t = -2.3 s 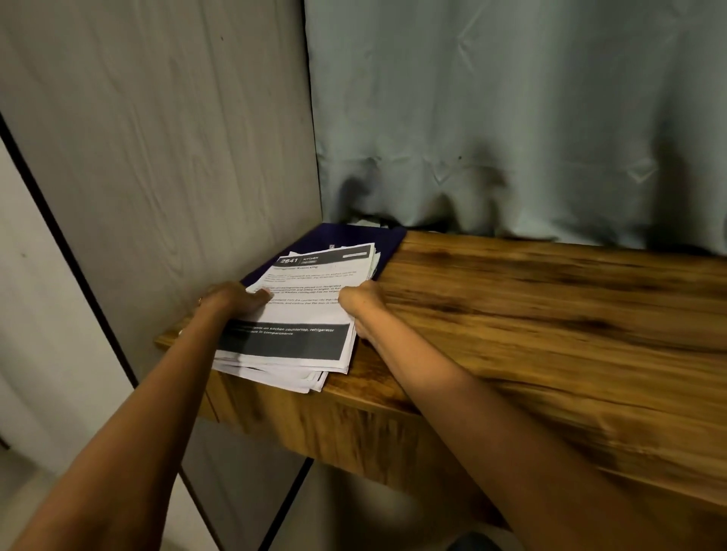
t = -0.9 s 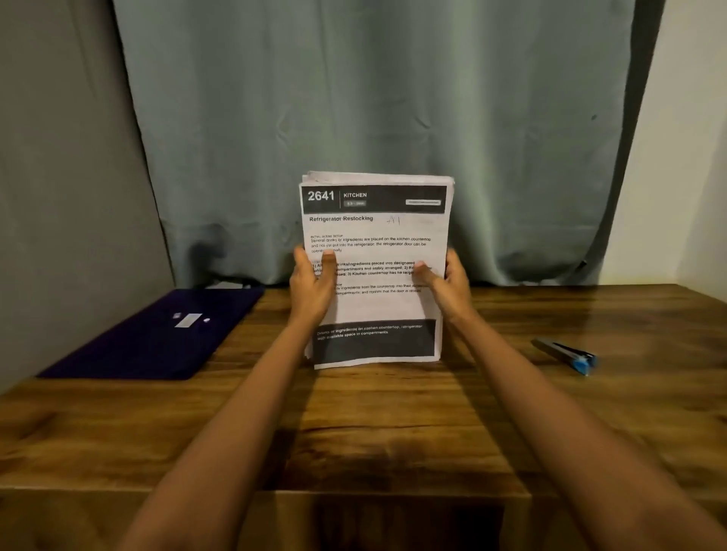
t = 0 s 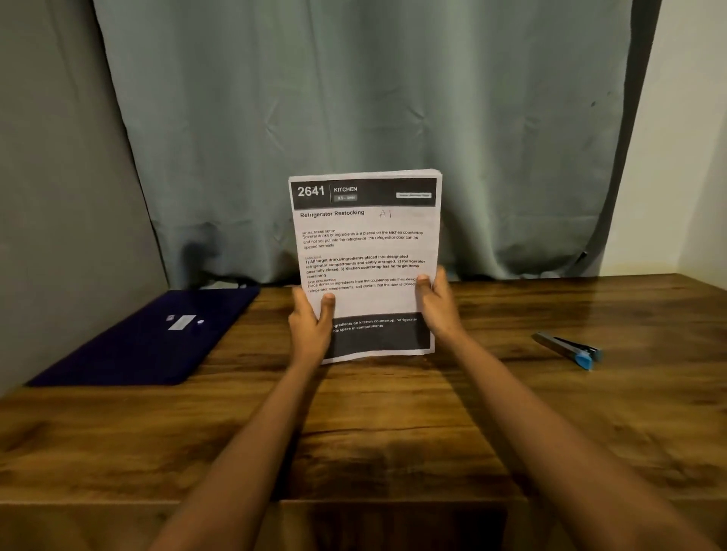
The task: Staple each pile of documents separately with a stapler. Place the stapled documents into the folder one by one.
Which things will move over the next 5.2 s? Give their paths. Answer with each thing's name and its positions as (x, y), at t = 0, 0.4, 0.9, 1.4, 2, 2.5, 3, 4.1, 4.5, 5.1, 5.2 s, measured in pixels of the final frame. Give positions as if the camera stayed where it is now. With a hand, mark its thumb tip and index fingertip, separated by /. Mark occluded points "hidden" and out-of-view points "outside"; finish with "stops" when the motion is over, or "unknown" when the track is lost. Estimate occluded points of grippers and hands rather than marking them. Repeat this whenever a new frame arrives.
purple plastic envelope folder: (153, 334) (153, 334) (153, 334) (153, 334) (152, 337) (174, 369) (218, 396) (207, 394) (194, 397) stops
document set with dark 2641 header: (368, 265) (373, 263) (422, 308) (436, 328) (433, 333) stops
left hand: (330, 293)/(314, 290) (336, 305)/(320, 303) (379, 311)/(364, 313) (381, 327)/(373, 330) (218, 350)/(171, 349) (275, 383)/(233, 374) (248, 360)/(246, 346) (222, 381)/(216, 361) (312, 368)/(307, 351) (330, 373)/(313, 353) (332, 374)/(313, 352)
right hand: (419, 275)/(418, 268) (425, 289)/(429, 286) (469, 304)/(473, 307) (483, 328)/(502, 317) (323, 343)/(317, 319) (292, 347)/(292, 335) (279, 351)/(295, 342) (326, 339)/(339, 342) (328, 346)/(343, 346) (451, 328)/(484, 324) (452, 336)/(488, 336)

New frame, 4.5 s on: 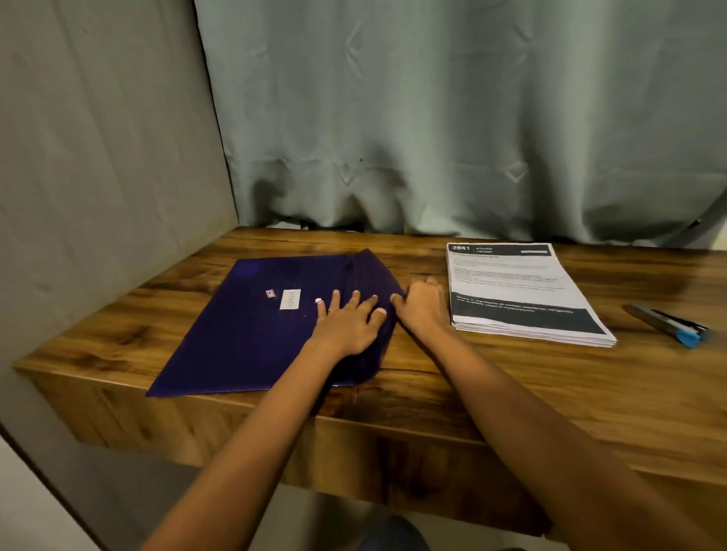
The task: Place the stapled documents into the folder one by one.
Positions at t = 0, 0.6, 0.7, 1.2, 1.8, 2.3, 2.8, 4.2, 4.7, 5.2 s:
purple plastic envelope folder: (273, 320) (275, 324) (276, 324) (276, 324) (274, 323) (273, 323) (270, 321) (261, 313) (287, 311) (289, 312)
document set with dark 2641 header: (517, 289) (517, 289) (515, 285) (498, 296) (506, 292) (453, 247) (436, 254) (381, 288) (365, 292) (295, 311)
left hand: (380, 309)/(374, 293) (399, 316)/(380, 296) (400, 317)/(380, 295) (399, 316)/(380, 295) (403, 322)/(380, 295) (404, 322)/(365, 301) (358, 316)/(333, 311) (323, 278)/(321, 277) (344, 275)/(344, 272) (353, 280)/(348, 276)
right hand: (395, 291)/(409, 293) (529, 287)/(568, 287) (528, 295)/(569, 300) (514, 303)/(549, 299) (541, 292)/(547, 289) (488, 252)/(492, 243) (471, 254)/(476, 240) (410, 290)/(410, 281) (388, 299)/(373, 299) (381, 267)/(372, 291)

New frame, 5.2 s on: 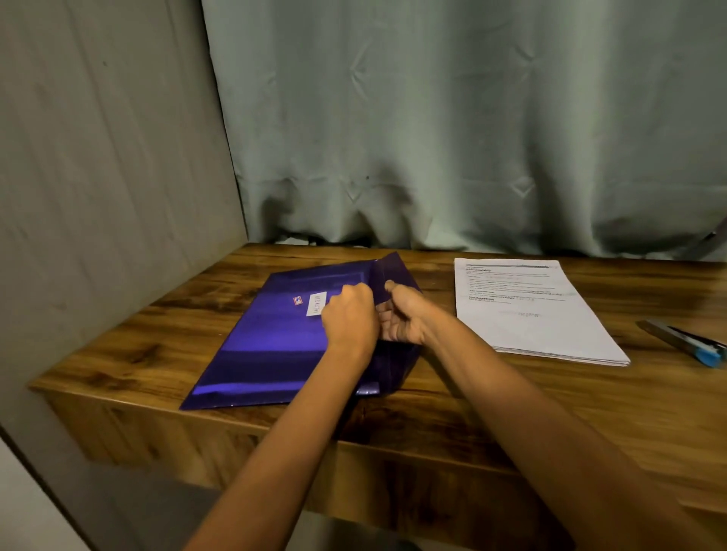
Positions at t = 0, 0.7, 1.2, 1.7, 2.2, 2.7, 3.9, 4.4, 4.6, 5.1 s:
purple plastic envelope folder: (295, 332) (299, 336) (325, 343) (323, 345) (316, 341) (317, 342) (313, 338) (303, 338) stops
document set with dark 2641 header: (301, 332) (346, 346) stops
white document set with handwritten notes: (528, 307) (528, 307) (530, 306) (535, 306) (546, 301) (531, 257) (482, 286) (467, 288) (461, 285) (468, 283)
left hand: (360, 298)/(355, 294) (393, 301)/(385, 302) (436, 302)/(426, 288) (455, 342)/(439, 316) (447, 348)/(435, 321) (458, 350)/(435, 322) (369, 305)/(366, 306) (361, 301)/(356, 299) (360, 302)/(356, 302) (356, 300)/(349, 292)
right hand: (388, 285)/(378, 309) (484, 278)/(481, 281) (551, 308)/(581, 309) (556, 319)/(599, 308) (598, 305)/(603, 303) (581, 281)/(582, 266) (523, 292)/(529, 280) (494, 300)/(502, 286) (491, 302)/(498, 286) (498, 309)/(506, 294)

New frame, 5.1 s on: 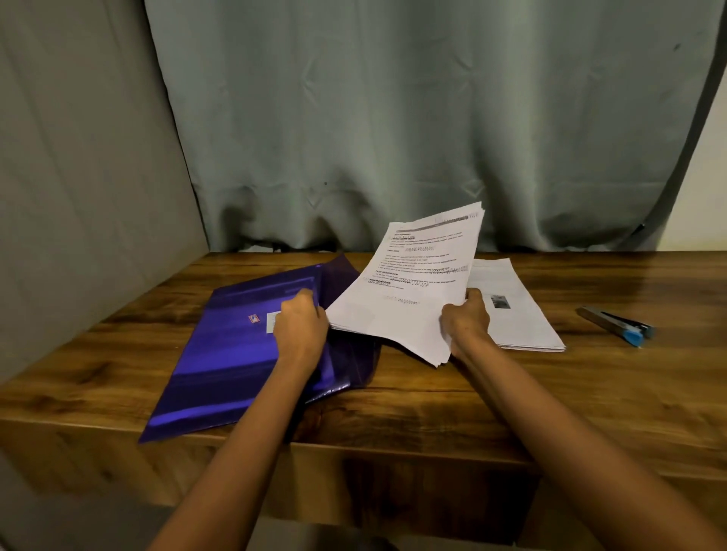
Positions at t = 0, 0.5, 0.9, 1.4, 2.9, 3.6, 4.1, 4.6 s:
purple plastic envelope folder: (258, 345) (259, 345) (258, 346) (259, 345) (255, 341) (262, 340) (277, 337) (277, 338)
white document set with handwritten notes: (412, 282) (404, 281) (412, 287) (417, 285) (374, 312) (349, 325) (291, 342) (270, 340)
left hand: (313, 304)/(307, 297) (310, 305)/(308, 297) (310, 308)/(305, 294) (307, 307)/(303, 294) (320, 300)/(313, 288) (328, 302)/(323, 294) (333, 303)/(332, 293) (336, 304)/(335, 294)
right hand: (450, 306)/(458, 290) (441, 299)/(449, 285) (444, 311)/(450, 298) (450, 308)/(457, 299) (413, 325)/(409, 311) (387, 318)/(379, 315) (357, 329)/(352, 326) (352, 336)/(347, 326)

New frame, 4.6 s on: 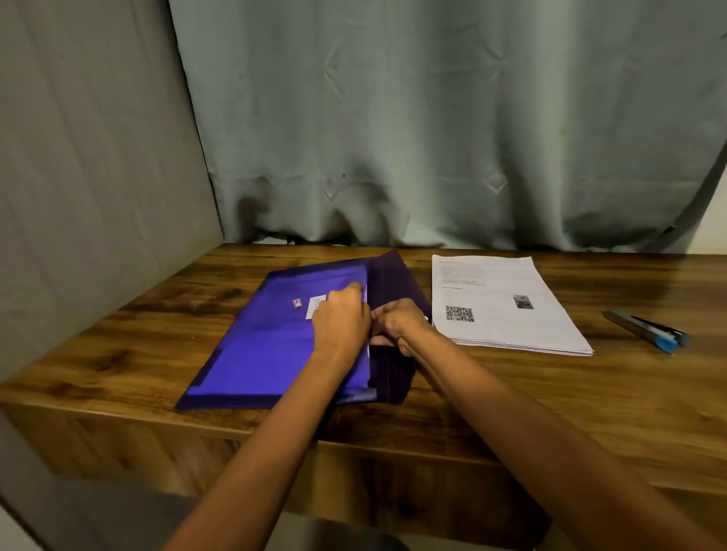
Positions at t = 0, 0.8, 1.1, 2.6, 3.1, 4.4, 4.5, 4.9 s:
document set with QR code and photo: (500, 301) (500, 301) (500, 301) (504, 302) (501, 302) (491, 299) (498, 295) (506, 258)
left hand: (355, 299)/(354, 288) (364, 310)/(353, 300) (369, 317)/(355, 305) (361, 318)/(372, 287) (406, 333)/(401, 318) (412, 342)/(400, 317) stops
right hand: (370, 332)/(365, 322) (417, 305)/(403, 298) (501, 288)/(518, 282) (555, 305)/(569, 310) (539, 312)/(556, 311) (541, 296)/(554, 292) (553, 288)/(559, 285) (554, 277)/(557, 265)

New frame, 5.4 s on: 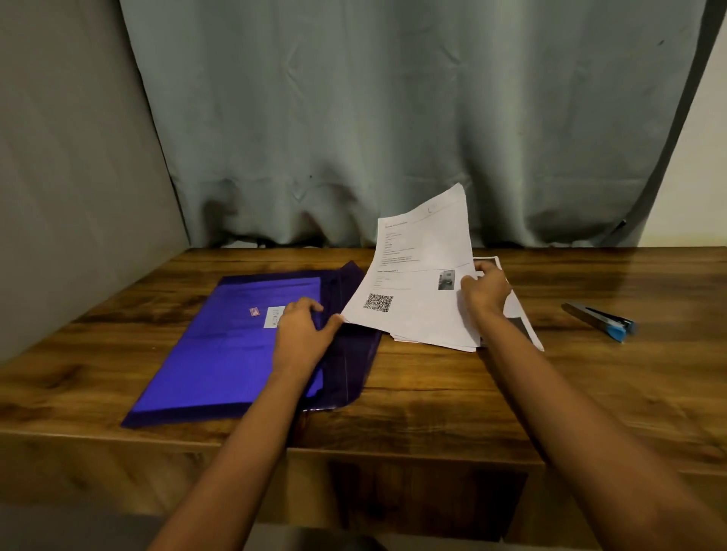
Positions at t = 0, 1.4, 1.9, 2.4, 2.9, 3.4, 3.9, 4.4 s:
document set with QR code and photo: (418, 273) (409, 283) (403, 286) (370, 296) (362, 314) (356, 328) (335, 332) (299, 334)
left hand: (341, 317)/(322, 312) (302, 308)/(303, 330) (299, 310)/(300, 330) (313, 302)/(309, 313) (313, 302)/(309, 308) (313, 332)/(301, 325) (307, 335)/(307, 328) (321, 330)/(312, 337)
right hand: (468, 276)/(474, 264) (451, 306)/(455, 298) (446, 303)/(451, 291) (411, 297)/(413, 288) (404, 314)/(405, 300) (384, 327)/(389, 312) (360, 323)/(367, 309) (348, 327)/(342, 324)

